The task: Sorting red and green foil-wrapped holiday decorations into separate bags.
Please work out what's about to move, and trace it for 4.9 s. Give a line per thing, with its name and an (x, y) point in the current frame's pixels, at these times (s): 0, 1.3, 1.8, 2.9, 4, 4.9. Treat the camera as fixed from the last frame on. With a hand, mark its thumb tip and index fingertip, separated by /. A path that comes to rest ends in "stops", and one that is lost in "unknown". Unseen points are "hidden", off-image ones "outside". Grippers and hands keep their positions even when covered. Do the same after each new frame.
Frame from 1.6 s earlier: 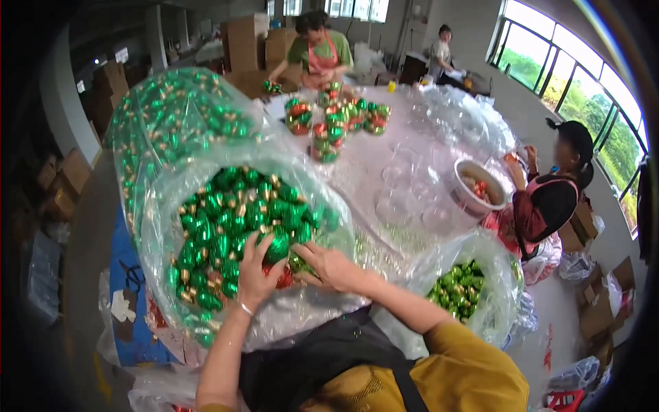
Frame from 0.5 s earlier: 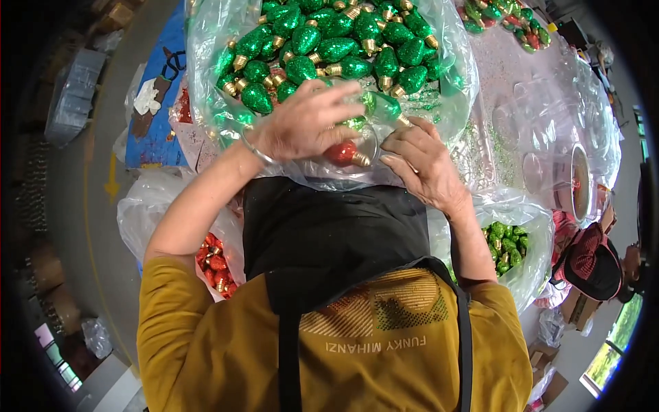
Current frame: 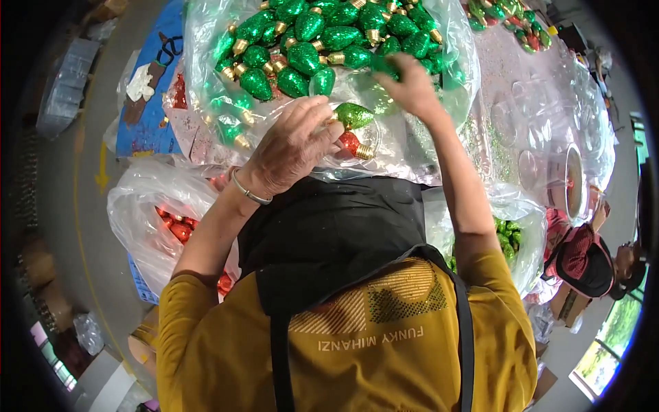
red glitter bulb ornament: (351, 144) (351, 144) (348, 134) (337, 134) stops
lime glitter bulb ornament: (352, 115) (355, 121) (361, 115) (367, 129) stops
green glitter bulb ornament: (386, 66) (346, 106) (362, 159) (357, 155) stops
left hand: (334, 143)/(339, 125) (321, 144)/(332, 135) (325, 144)/(332, 132) (305, 131)/(323, 112) (190, 246)/(186, 246) (204, 219)/(201, 216)
right hand: (380, 72)/(388, 51) (358, 111)/(348, 62) (367, 156)/(354, 145) (506, 155)/(505, 149) (519, 225)/(513, 210) (405, 68)/(422, 74)

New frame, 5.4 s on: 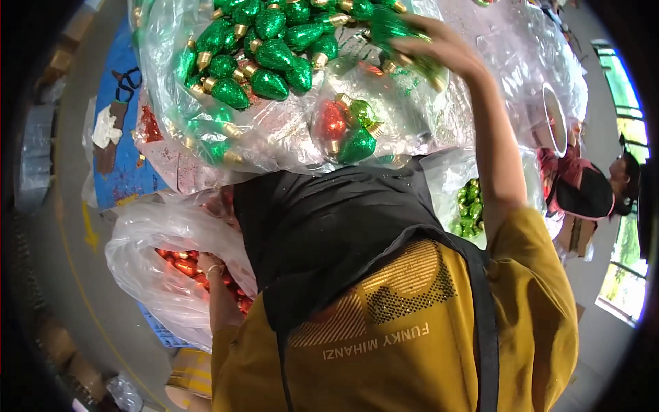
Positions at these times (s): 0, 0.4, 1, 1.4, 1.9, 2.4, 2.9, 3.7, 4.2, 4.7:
clear plastic tub: (347, 128) (347, 128) (347, 128) (347, 128) (347, 128) (347, 128) (349, 111) (341, 104) (337, 105) (352, 98)
red glitter bulb ornament: hidden (139, 224) (390, 106) (368, 94) (357, 84) (356, 90) (345, 89) (327, 87) (330, 85) (339, 86)
green glitter bulb ornament: (391, 29) (369, 182) (415, 150) (415, 156) (392, 78) (383, 82) (357, 89) hidden hidden (367, 100)
lime glitter bulb ornament: (427, 68) (410, 188) (418, 140) (422, 110) (426, 76) hidden hidden hidden hidden hidden
left hand: (208, 253)/(202, 251) (158, 224)/(124, 219) (375, 111)/(385, 92) (354, 94)/(356, 85) (348, 79)/(343, 76) (349, 76)/(350, 78) (317, 65)/(323, 53) (332, 59)/(348, 38) (339, 67)/(343, 53) (345, 72)/(347, 58)
right hand: (396, 48)/(394, 29) (392, 221)/(375, 156) (436, 159)/(414, 130) (437, 164)/(413, 132) (412, 106)/(379, 50) (395, 102)/(378, 53) (380, 101)/(343, 68) (378, 89)/(351, 95) (368, 100)/(354, 98) (386, 86)/(380, 84)

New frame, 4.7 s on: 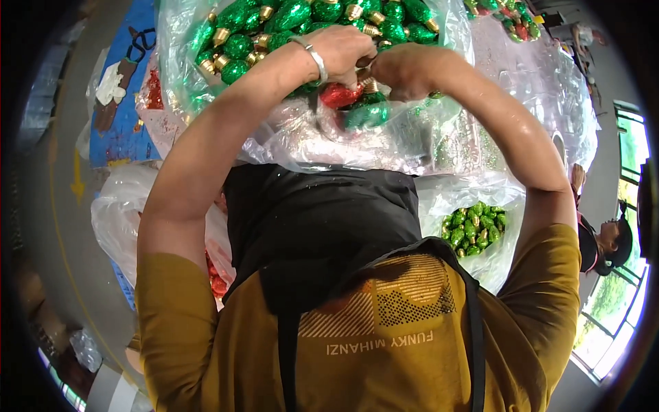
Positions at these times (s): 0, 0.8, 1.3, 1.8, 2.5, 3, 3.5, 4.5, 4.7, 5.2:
clear plastic tub: (352, 108) (351, 105) (346, 123) (347, 107) (368, 109) (356, 107) (344, 106) (353, 109) (339, 107) (343, 103)
red glitter bulb ornament: (341, 95) (343, 93) (328, 110) (333, 89) (348, 88) (358, 89) (361, 90) hidden hidden (344, 86)
green glitter bulb ornament: (367, 114) (359, 107) (351, 125) (343, 110) (342, 111) (341, 112) (328, 112) hidden hidden (321, 101)
lime glitter bulb ornament: hidden (425, 94) (408, 109) (411, 95) (433, 85) (448, 114) (446, 138) (436, 106) (433, 98) (374, 86)
left hand: (351, 81)/(355, 67) (357, 76)/(365, 58) (347, 77)/(356, 71) (331, 73)/(342, 57) (378, 72)/(379, 58) (361, 94)/(365, 78) (342, 83)/(344, 76) (360, 86)/(359, 83) (358, 77)/(362, 73) (329, 81)/(345, 69)
right hand: (389, 103)/(383, 100) (392, 120)/(385, 105) (382, 124)/(371, 108) (349, 94)/(343, 89) (419, 41)/(407, 43) (407, 83)/(406, 85) (404, 111)/(407, 111) (396, 114)/(397, 113) (401, 59)/(397, 58) (383, 62)/(389, 49)

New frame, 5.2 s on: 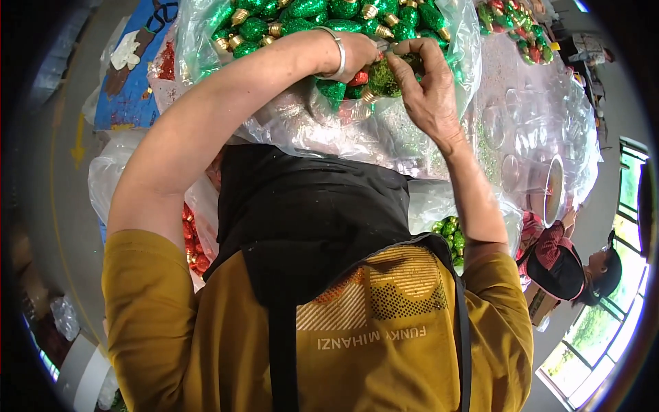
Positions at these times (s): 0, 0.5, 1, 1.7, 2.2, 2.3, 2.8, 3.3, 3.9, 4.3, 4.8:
clear plastic tub: (352, 93) (344, 93) (339, 95) (361, 95) (352, 86) (355, 69) (345, 14) (319, 42) (370, 97) (355, 106) (340, 114)
red glitter bulb ornament: hidden hidden hidden hidden (343, 108) (348, 95) (337, 56) (315, 86) (357, 121) hidden hidden
green glitter bulb ornament: hidden hidden hidden hidden (373, 113) (381, 99) (383, 50) hidden hidden hidden hidden
red glitter bulb ornament: (356, 77) (355, 72) (363, 74) (377, 79) (371, 64) (376, 47) hidden hidden hidden hidden hidden
green glitter bulb ornament: (332, 89) (331, 89) (330, 90) (352, 92) (344, 64) (347, 45) hidden hidden hidden hidden hidden
lime glitter bulb ornament: (384, 78) (372, 96) (363, 102) (387, 109) (370, 89) (375, 70) (361, 7) hidden hidden hidden hidden
left hand: (342, 71)/(359, 62) (341, 72)/(364, 63) (343, 71)/(366, 61) (357, 77)/(378, 53) (338, 75)/(331, 68) (335, 55)/(326, 48) outside (359, 2)/outside (412, 67)/(401, 62) (330, 119)/(336, 114) (165, 122)/(161, 117)
right hand: (397, 58)/(404, 47) (372, 87)/(375, 73) (383, 99)/(366, 87) (396, 76)/(390, 68) (451, 102)/(440, 94) (449, 104)/(437, 97) (381, 95)/(352, 93) (364, 73)/(331, 75) (391, 105)/(365, 105) (429, 222)/(419, 218) (427, 208)/(432, 203)

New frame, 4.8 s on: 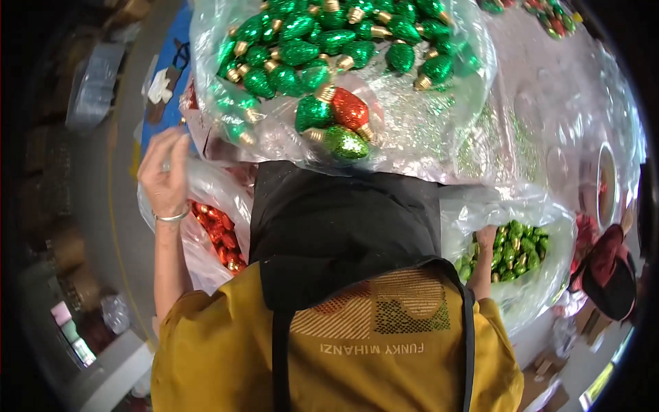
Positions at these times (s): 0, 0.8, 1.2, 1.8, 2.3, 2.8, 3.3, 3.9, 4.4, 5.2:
red glitter bulb ornament: hidden hidden (176, 182) (333, 98) (326, 104) (319, 109) (317, 111) (303, 108) (307, 113) (307, 115)
green glitter bulb ornament: (401, 57) (401, 57) (403, 59) (405, 63) (403, 62) (371, 31) (319, 101) (305, 141) (313, 161) (323, 146)
lime glitter bulb ornament: hidden (534, 216) (417, 61) hidden hidden (413, 65) (366, 90) (346, 116) (345, 108) (343, 94)
left hand: (184, 143)/(180, 139) (240, 227)/(236, 228) (190, 197)/(170, 172) (342, 112)/(332, 82) (340, 93)/(320, 72) (329, 127)/(314, 96) (314, 120)/(301, 91) (302, 117)/(306, 94) (305, 118)/(304, 93) (309, 150)/(306, 138)
right hand: (479, 221)/(485, 216) (533, 197)/(536, 199) (400, 52)/(421, 44) (413, 62)/(424, 57) (411, 63)/(422, 57) (368, 63)/(393, 20) (349, 118)/(346, 69) (345, 133)/(314, 97) (337, 149)/(348, 122) (295, 79)/(310, 66)

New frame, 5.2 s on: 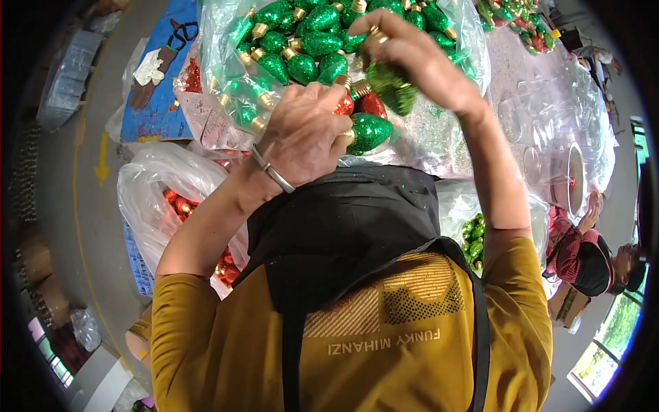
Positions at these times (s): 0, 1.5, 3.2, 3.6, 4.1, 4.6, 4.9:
clear plastic tub: (360, 118) (353, 121) (505, 15) hidden hidden hidden hidden
green glitter bulb ornament: (368, 132) (375, 116) hidden hidden hidden hidden hidden
lime glitter bulb ornament: (391, 87) (375, 80) hidden hidden hidden hidden hidden
clear plastic tub: hidden hidden (535, 110) (488, 103) (412, 86) (394, 105) (394, 105)
left hand: (343, 137)/(340, 125) (350, 124)/(374, 73) (228, 149)/(214, 146) (199, 204)/(189, 202) (210, 230)/(199, 224) (193, 211)/(185, 205) (167, 206)/(166, 204)
right hand: (351, 65)/(357, 57) (397, 130)/(402, 114) (534, 86)/(544, 94) (524, 107)/(528, 109) (396, 102)/(399, 91) (503, 128)/(505, 118) (505, 226)/(506, 230)

